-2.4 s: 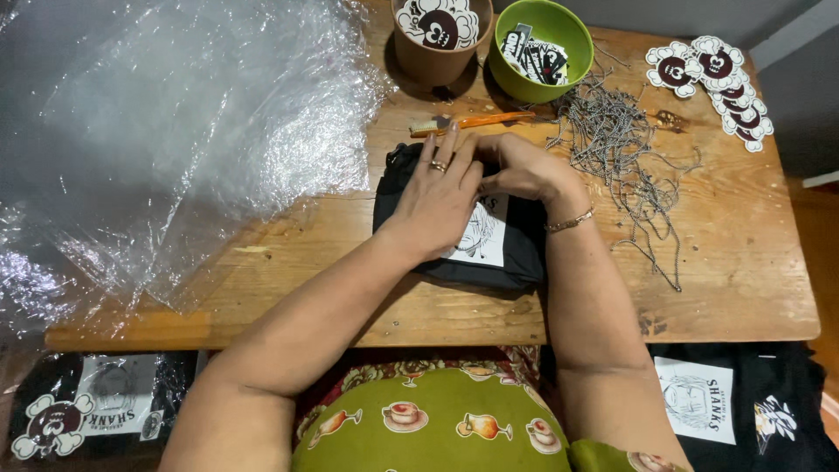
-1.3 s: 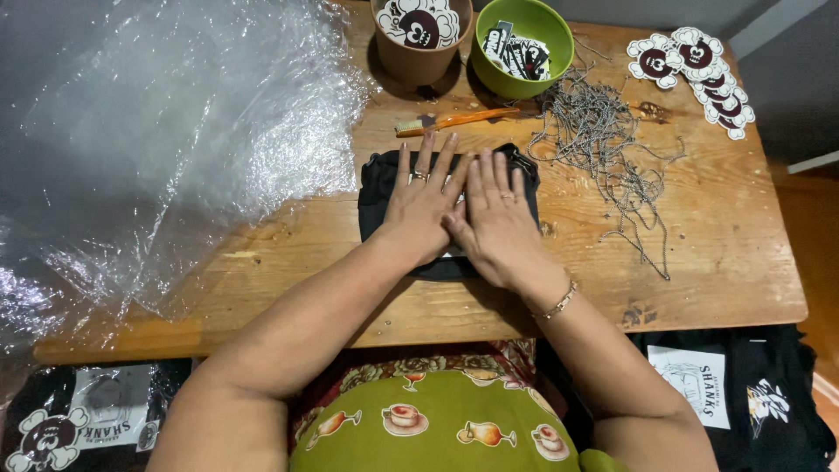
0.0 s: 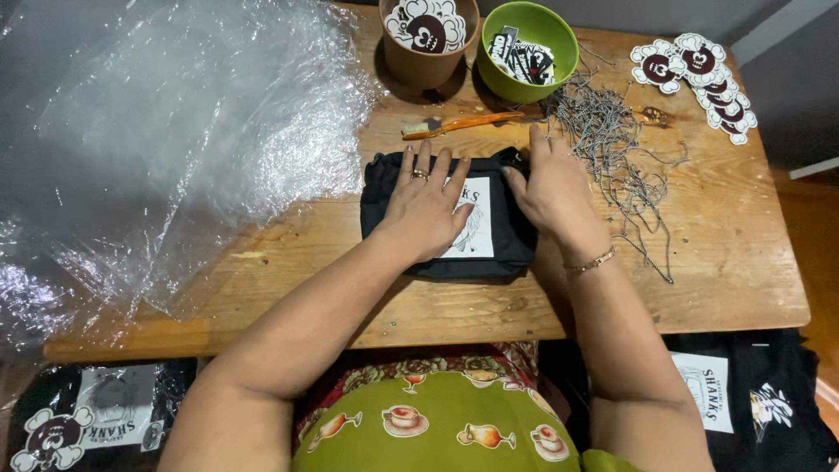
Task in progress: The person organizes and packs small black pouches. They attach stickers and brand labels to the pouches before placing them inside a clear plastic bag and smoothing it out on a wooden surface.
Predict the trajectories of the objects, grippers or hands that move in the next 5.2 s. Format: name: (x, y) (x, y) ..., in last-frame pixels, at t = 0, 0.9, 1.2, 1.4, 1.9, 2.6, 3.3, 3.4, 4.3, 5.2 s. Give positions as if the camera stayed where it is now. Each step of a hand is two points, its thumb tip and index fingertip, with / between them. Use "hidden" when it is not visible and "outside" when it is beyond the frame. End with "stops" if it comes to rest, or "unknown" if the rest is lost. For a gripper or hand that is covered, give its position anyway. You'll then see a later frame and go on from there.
left hand: (470, 207)/(465, 161) (496, 154)/(491, 144) (491, 155)/(490, 146) (488, 151)/(488, 146) (474, 149)/(481, 156) (490, 164)/(478, 167) (492, 163)/(479, 165) (493, 164)/(478, 165) (496, 163)/(490, 163) (495, 147)/(486, 164)
right hand: (506, 171)/(536, 123) (497, 168)/(509, 128) (503, 160)/(512, 131) (491, 174)/(502, 137) (494, 175)/(506, 135) (492, 177)/(505, 151) (491, 178)/(498, 153) (491, 178)/(498, 153) (498, 182)/(515, 144) (494, 175)/(504, 146)

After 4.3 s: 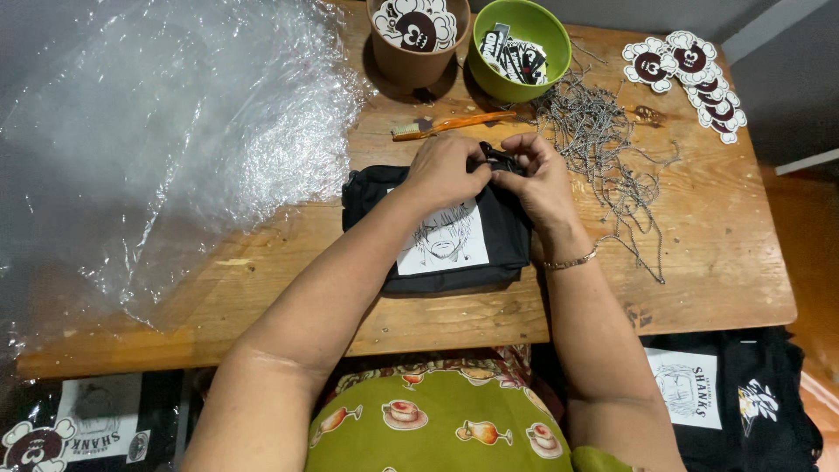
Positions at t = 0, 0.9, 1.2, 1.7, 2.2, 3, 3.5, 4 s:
left hand: (488, 165)/(483, 164) (488, 149)/(479, 166) (489, 152)/(475, 168) (476, 155)/(470, 166) (477, 155)/(469, 159) (487, 149)/(480, 135) (488, 153)/(491, 142) (489, 154)/(489, 144)
right hand: (491, 183)/(507, 145) (486, 177)/(497, 147) (485, 176)/(501, 145) (488, 177)/(499, 148) (485, 176)/(494, 156) (483, 178)/(493, 160) (486, 173)/(490, 160) (526, 151)/(520, 142)

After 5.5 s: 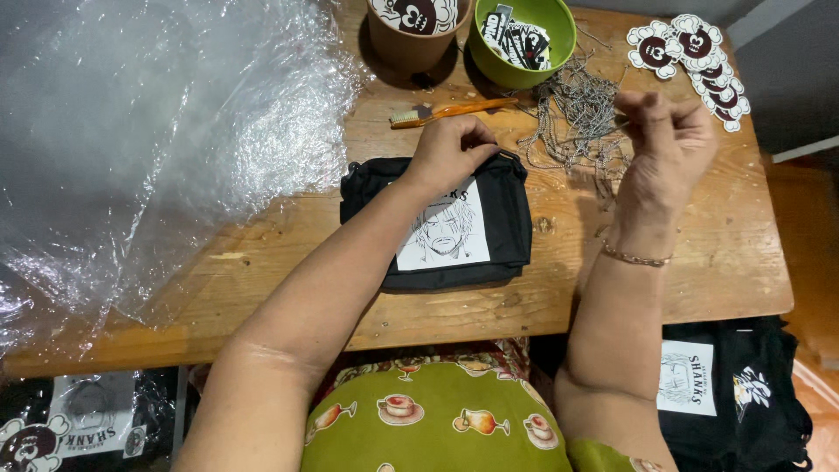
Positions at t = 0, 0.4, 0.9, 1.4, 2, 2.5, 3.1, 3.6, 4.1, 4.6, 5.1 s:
skull and crossbones tag: (414, 13) (414, 13) (414, 7) outside (510, 45) (486, 136) (499, 134) (500, 132) (500, 133) (509, 148) (493, 166)
small metal ball chain: (620, 142) hidden hidden hidden hidden (522, 140) (510, 128) (514, 126) (512, 128) (520, 131) (502, 138)
left hand: (499, 149)/(495, 145) (499, 150)/(497, 148) (485, 152)/(487, 153) (494, 152)/(499, 146) (483, 128)/(493, 125) (487, 121)/(489, 102) (504, 134)/(504, 115) (506, 132)/(516, 105) (506, 132)/(515, 105) (517, 144)/(521, 114) (502, 136)/(499, 139)
right hand: (651, 90)/(654, 109) (537, 113)/(570, 78) (410, 12)/outside outside (534, 30)/(534, 55) (533, 131)/(524, 157) (509, 130)/(510, 123) (515, 131)/(519, 129) (517, 127)/(517, 126) (519, 132)/(527, 122) (500, 142)/(503, 132)

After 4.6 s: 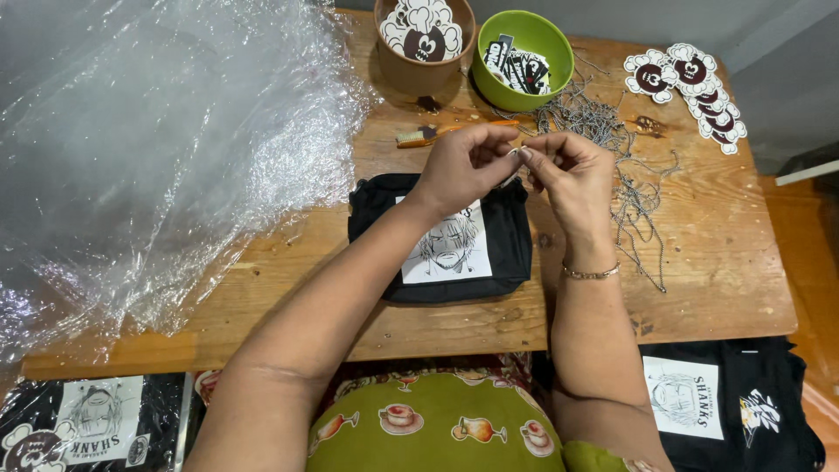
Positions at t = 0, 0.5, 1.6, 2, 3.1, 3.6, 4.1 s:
skull and crossbones tag: (510, 167) (495, 183) (497, 183) (496, 185) (490, 176) (496, 187) (515, 195)
small metal ball chain: (520, 151) (504, 157) (505, 158) (502, 156) (503, 145) (501, 144) (550, 175)
left hand: (518, 163)/(521, 135) (504, 155)/(501, 158) (508, 160)/(508, 161) (496, 154)/(502, 161) (495, 143)/(499, 146) (495, 154)/(493, 167) (489, 205)/(497, 181)
right hand: (519, 152)/(527, 142) (501, 161)/(504, 151) (505, 163)/(510, 151) (501, 163)/(508, 151) (511, 153)/(513, 141) (497, 150)/(500, 142) (547, 171)/(553, 189)

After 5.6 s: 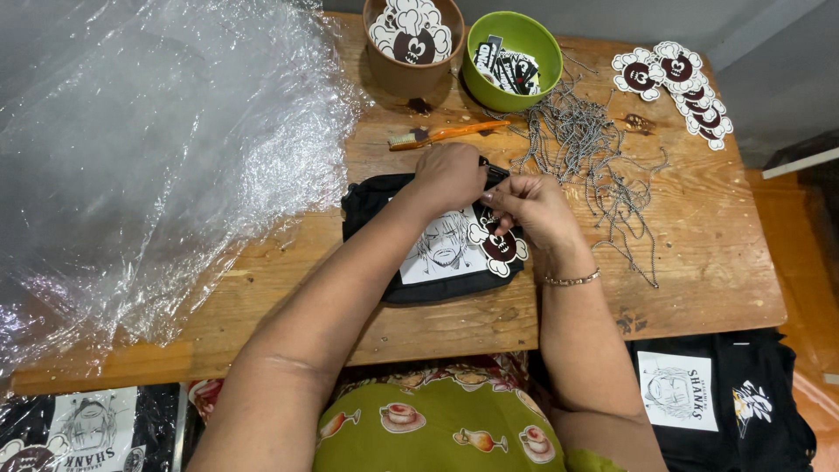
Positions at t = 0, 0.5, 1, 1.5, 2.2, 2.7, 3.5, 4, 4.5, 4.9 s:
skull and crossbones tag: (498, 244) (497, 243) (499, 243) (494, 226) (478, 212) (479, 210) (475, 211) (470, 204) (470, 205) (467, 198)
small metal ball chain: (488, 202) (494, 205) (488, 198) (489, 178) (488, 173) (487, 170) (482, 171) (482, 165) (479, 165) (474, 169)
left hand: (480, 168)/(468, 181) (480, 169)/(474, 177) (490, 173)/(480, 185) (489, 159)/(489, 162) (484, 165)/(487, 170) (483, 167)/(490, 169) (478, 160)/(482, 174) (471, 143)/(469, 165) stops
right hand: (482, 199)/(486, 200) (485, 198)/(487, 202) (479, 197)/(485, 201) (490, 176)/(489, 182) (493, 173)/(491, 177) (486, 172)/(491, 173) (477, 170)/(485, 171) (482, 172)/(486, 164) (491, 207)/(490, 184) (475, 181)/(474, 171)

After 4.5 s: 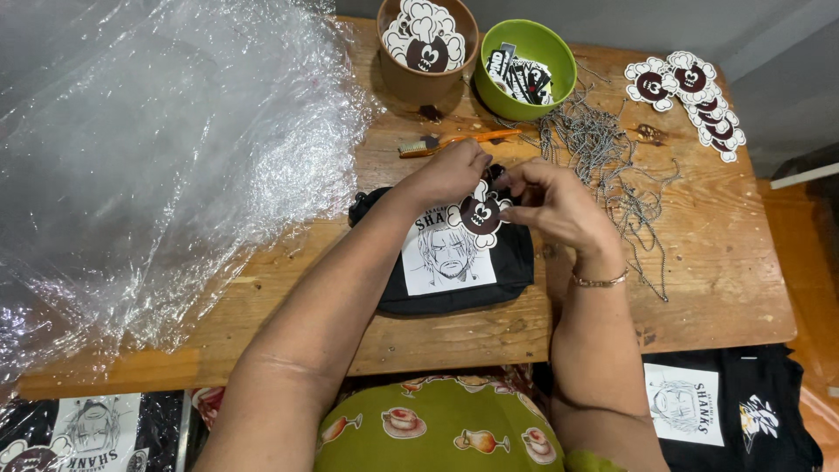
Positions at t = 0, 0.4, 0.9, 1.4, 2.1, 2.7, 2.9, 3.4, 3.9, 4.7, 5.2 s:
skull and crossbones tag: (480, 215) (477, 207) (486, 206) (490, 208) (489, 206) (507, 208) stops
small metal ball chain: (489, 174) (484, 178) (498, 164) (504, 163) (496, 176) (501, 169) (498, 168) (500, 156) (494, 169) stops
left hand: (485, 156)/(480, 174) (484, 154)/(479, 175) (491, 150)/(484, 173) (503, 153)/(494, 162) (499, 185)/(506, 165) (492, 185)/(509, 171) (492, 180)/(500, 174) (494, 155)/(499, 160) (491, 167)/(488, 173) (489, 165)/(485, 169) (494, 163)/(497, 166)
right hand: (501, 218)/(502, 195) (485, 190)/(485, 181) (497, 167)/(496, 166) (494, 174)/(486, 181) (498, 185)/(500, 175) (510, 174)/(506, 169) (506, 173)/(502, 167) (507, 160)/(506, 161) (499, 177)/(509, 170) (499, 174)/(499, 167) (497, 177)/(496, 169)

